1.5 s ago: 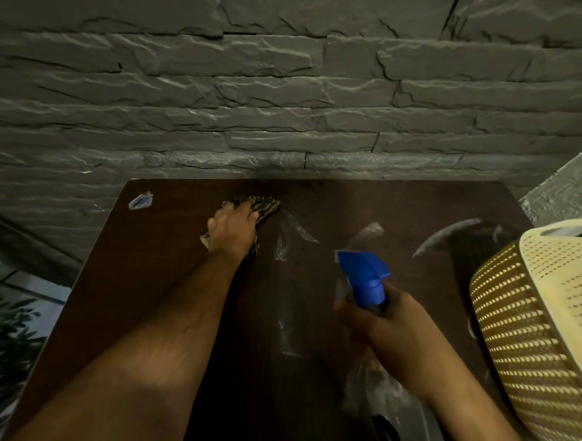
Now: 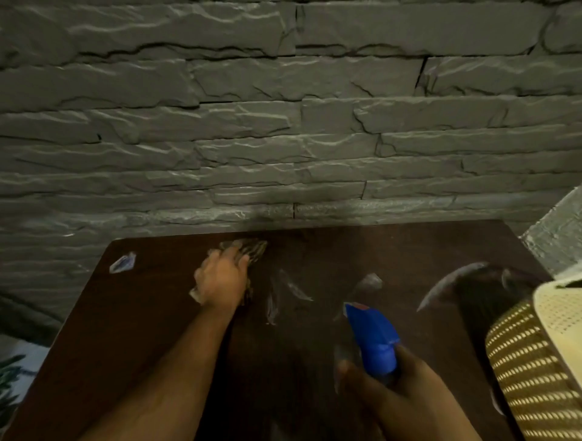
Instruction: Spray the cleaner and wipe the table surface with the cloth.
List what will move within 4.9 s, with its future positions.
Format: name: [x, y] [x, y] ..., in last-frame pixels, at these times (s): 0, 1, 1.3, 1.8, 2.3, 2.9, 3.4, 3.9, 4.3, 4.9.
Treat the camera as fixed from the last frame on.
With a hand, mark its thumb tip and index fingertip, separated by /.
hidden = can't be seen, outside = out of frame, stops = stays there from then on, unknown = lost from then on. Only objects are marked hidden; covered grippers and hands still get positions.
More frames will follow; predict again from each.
dark striped cloth: [238, 258] [293, 234] [314, 249] [311, 271] [306, 281] [310, 300] [303, 308] [272, 281] [285, 303] [304, 381]
clear spray bottle with blue nozzle: [384, 400] [339, 314] [343, 313] [350, 334] [361, 368] [365, 402] outside outside outside outside
left hand: [245, 257]/[235, 249] [302, 236]/[301, 228] [310, 248]/[313, 239] [306, 262]/[311, 252] [295, 268]/[301, 256] [294, 275]/[297, 268] [300, 306]/[307, 291] [279, 287]/[277, 273] [289, 312]/[291, 294] [287, 361]/[292, 336]
right hand: [331, 354]/[354, 349] [300, 284]/[316, 295] [304, 282]/[319, 292] [311, 295]/[323, 305] [315, 327]/[331, 332] [314, 354]/[332, 354] [310, 382]/[329, 369] [306, 419]/[324, 402] outside outside

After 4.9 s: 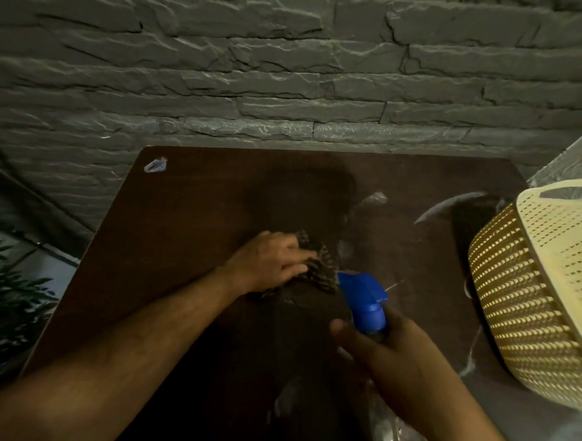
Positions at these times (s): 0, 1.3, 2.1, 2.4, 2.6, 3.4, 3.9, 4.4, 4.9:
dark striped cloth: [311, 265] [303, 304] [299, 250] [324, 392] [288, 286] [305, 263] [343, 423] [334, 419] [325, 340]
clear spray bottle with blue nozzle: [379, 371] outside outside outside outside outside outside outside outside
left hand: [298, 247]/[304, 232] [302, 324]/[310, 301] [302, 253]/[302, 236] [313, 380]/[327, 353] [291, 294]/[287, 273] [304, 268]/[300, 248] [342, 436]/[348, 395] [337, 440]/[340, 399] [325, 347]/[323, 318]
right hand: [328, 318]/[348, 316] [311, 413]/[327, 410] outside outside outside outside outside outside outside

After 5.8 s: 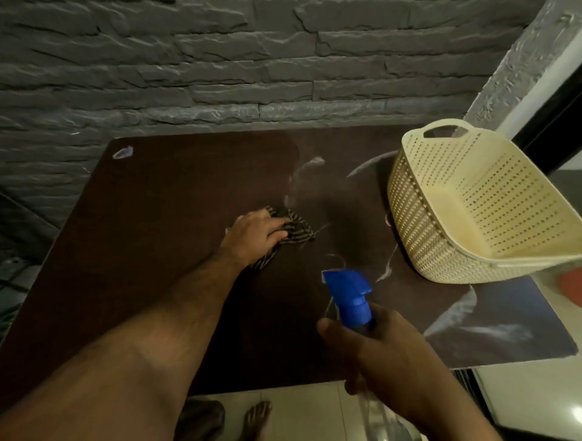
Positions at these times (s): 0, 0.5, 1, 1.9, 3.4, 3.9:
dark striped cloth: [286, 229] [280, 155] [281, 137] [268, 274] [383, 302] [383, 302]
clear spray bottle with blue nozzle: [369, 371] [327, 232] [321, 198] [368, 239] [501, 297] [489, 274]
left hand: [284, 227]/[286, 213] [280, 153]/[279, 145] [280, 136]/[278, 132] [269, 284]/[262, 259] [399, 266]/[376, 249] [423, 207]/[396, 188]
right hand: [314, 312]/[329, 320] [284, 164]/[297, 180] [284, 132]/[294, 148] [351, 180]/[361, 174] [527, 270]/[558, 256] outside

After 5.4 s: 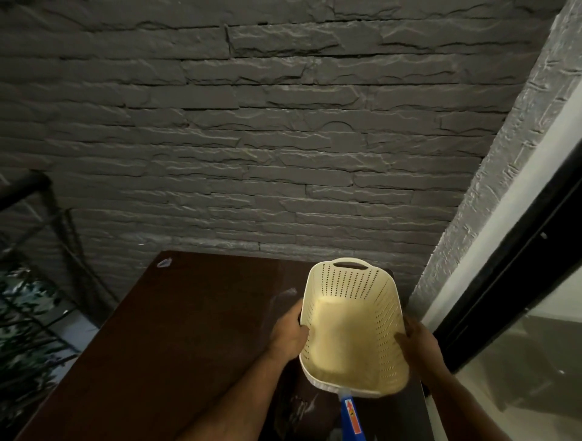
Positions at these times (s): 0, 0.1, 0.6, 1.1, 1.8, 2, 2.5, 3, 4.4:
dark striped cloth: [298, 412] [298, 412] hidden hidden hidden hidden hidden hidden [284, 425]
clear spray bottle with blue nozzle: [351, 426] [351, 426] hidden hidden hidden hidden hidden hidden outside
cream perforated plastic basket: [351, 329] [335, 316] [239, 271] [163, 281] [157, 269] stops
left hand: [301, 326]/[309, 294] [289, 316]/[295, 284] [194, 270]/[200, 246] [125, 275]/[136, 261] [122, 264]/[131, 254] [123, 263]/[131, 254] [124, 264]/[131, 254] [134, 252]/[132, 240] outside/[279, 394]
right hand: [393, 332]/[391, 319] [378, 320]/[377, 308] [274, 271]/[270, 260] [189, 283]/[200, 271] [176, 267]/[189, 258] [178, 268]/[188, 259] [179, 268]/[190, 260] [181, 254]/[197, 245] outside/[348, 395]

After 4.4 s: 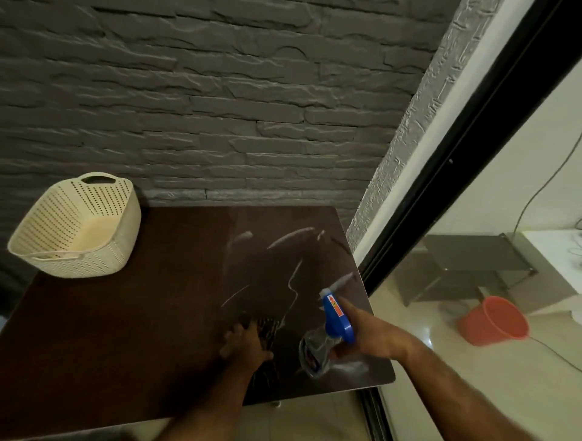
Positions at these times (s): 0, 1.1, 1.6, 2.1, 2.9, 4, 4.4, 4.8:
dark striped cloth: [264, 341] [225, 247] [215, 210] [214, 213] [208, 209] [229, 210] [262, 210] [261, 213]
clear spray bottle with blue nozzle: [324, 338] [300, 313] [279, 244] [264, 227] [276, 235] [277, 227] [276, 227] [277, 233]
left hand: [273, 356]/[253, 320] [214, 238]/[231, 243] [214, 201]/[216, 203] [213, 214]/[209, 206] [203, 204]/[200, 198] [229, 215]/[231, 208] [263, 214]/[265, 212] [253, 210]/[256, 206]
right hand: [332, 354]/[323, 298] [276, 295]/[283, 274] [260, 227]/[267, 224] [247, 211]/[253, 213] [255, 223]/[259, 222] [259, 211]/[262, 214] [261, 216]/[264, 219] [264, 220]/[268, 224]

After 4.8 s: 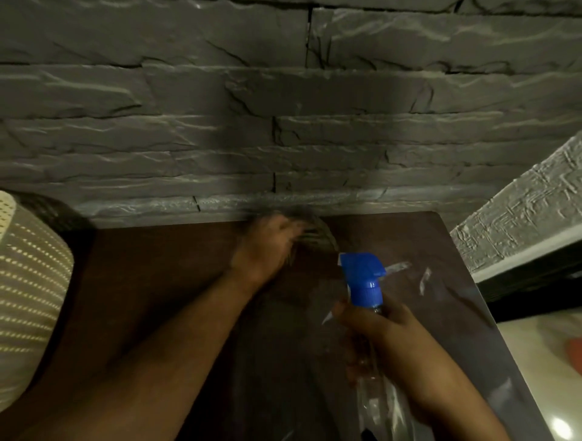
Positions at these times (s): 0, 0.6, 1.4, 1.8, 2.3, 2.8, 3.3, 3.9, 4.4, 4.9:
dark striped cloth: [305, 236] [246, 233] [319, 316] [207, 279] [331, 293] [299, 267] [237, 279] [168, 347] [269, 399] outside
clear spray bottle with blue nozzle: [375, 356] [381, 413] outside outside outside outside outside outside outside outside
left hand: [289, 232]/[293, 222] [244, 247]/[247, 237] [284, 317]/[286, 301] [205, 293]/[201, 273] [312, 304]/[324, 290] [270, 273]/[277, 255] [232, 302]/[236, 281] [170, 369]/[169, 340] outside/[275, 414] outside
right hand: [332, 310]/[340, 313] [334, 352]/[338, 344] outside outside outside/[382, 426] outside outside outside outside outside

